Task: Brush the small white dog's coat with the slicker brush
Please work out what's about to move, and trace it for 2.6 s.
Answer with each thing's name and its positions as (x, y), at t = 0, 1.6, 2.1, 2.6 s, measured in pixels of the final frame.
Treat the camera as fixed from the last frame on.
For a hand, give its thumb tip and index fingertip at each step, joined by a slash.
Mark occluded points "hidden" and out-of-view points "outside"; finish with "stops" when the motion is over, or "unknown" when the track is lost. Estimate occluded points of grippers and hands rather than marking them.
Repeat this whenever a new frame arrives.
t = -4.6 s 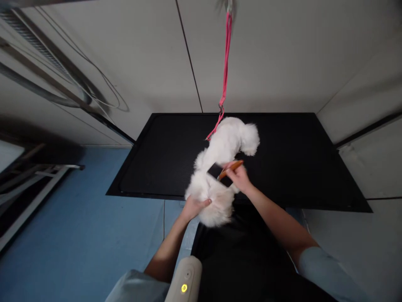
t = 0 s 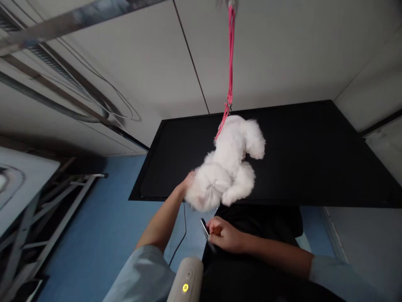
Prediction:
slicker brush with wooden handle: (210, 232) (244, 176) (233, 175) (224, 183)
left hand: (202, 174)/(202, 180) (212, 188)/(210, 187) (212, 189)/(210, 187) unknown
right hand: (210, 236)/(212, 234) (233, 181)/(232, 180) stops

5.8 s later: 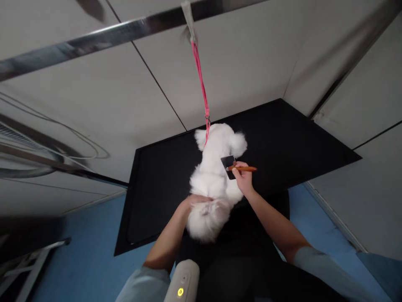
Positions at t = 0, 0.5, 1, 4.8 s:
slicker brush with wooden handle: (236, 168) (226, 173) (224, 184) (211, 154)
right hand: (227, 174)/(228, 173) (223, 179)/(224, 177) (222, 187)/(223, 186) (212, 158)/(211, 158)

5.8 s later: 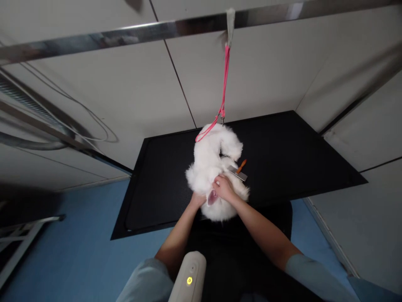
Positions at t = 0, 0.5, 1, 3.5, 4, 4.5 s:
white electric clipper: hidden hidden hidden hidden (279, 174) (229, 177)
left hand: (209, 191)/(209, 187) (213, 185)/(209, 179) (211, 194)/(205, 183) (214, 181)/(213, 186) (213, 184)/(215, 189) (216, 181)/(217, 184)

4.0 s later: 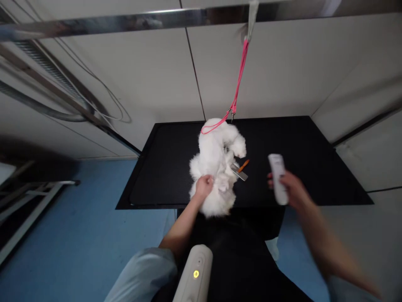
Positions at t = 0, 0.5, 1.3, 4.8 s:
slicker brush with wooden handle: (241, 169) (241, 169) (241, 169) (227, 173)
white electric clipper: (278, 179) (228, 173) (228, 181) (288, 178)
small white dog: (214, 166) (215, 163) (212, 159) (201, 165)
left hand: (213, 177)/(213, 182) (216, 174)/(216, 178) (212, 170)/(213, 173) (190, 186)/(185, 177)
right hand: (266, 175)/(264, 172) (226, 169)/(225, 170) (226, 180)/(226, 180) (224, 175)/(229, 170)

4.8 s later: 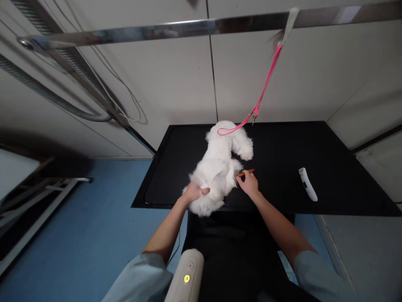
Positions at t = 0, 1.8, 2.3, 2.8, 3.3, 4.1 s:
slicker brush with wooden handle: (242, 175) (236, 167) (238, 164) (233, 178) (226, 181) (210, 200)
small white dog: (217, 166) hidden hidden (207, 166) (203, 182) (201, 181)
right hand: (238, 178)/(242, 173) (222, 175)/(223, 174) (225, 171)/(226, 169) (229, 183)/(228, 180) (218, 191)/(220, 189) (214, 200)/(214, 197)

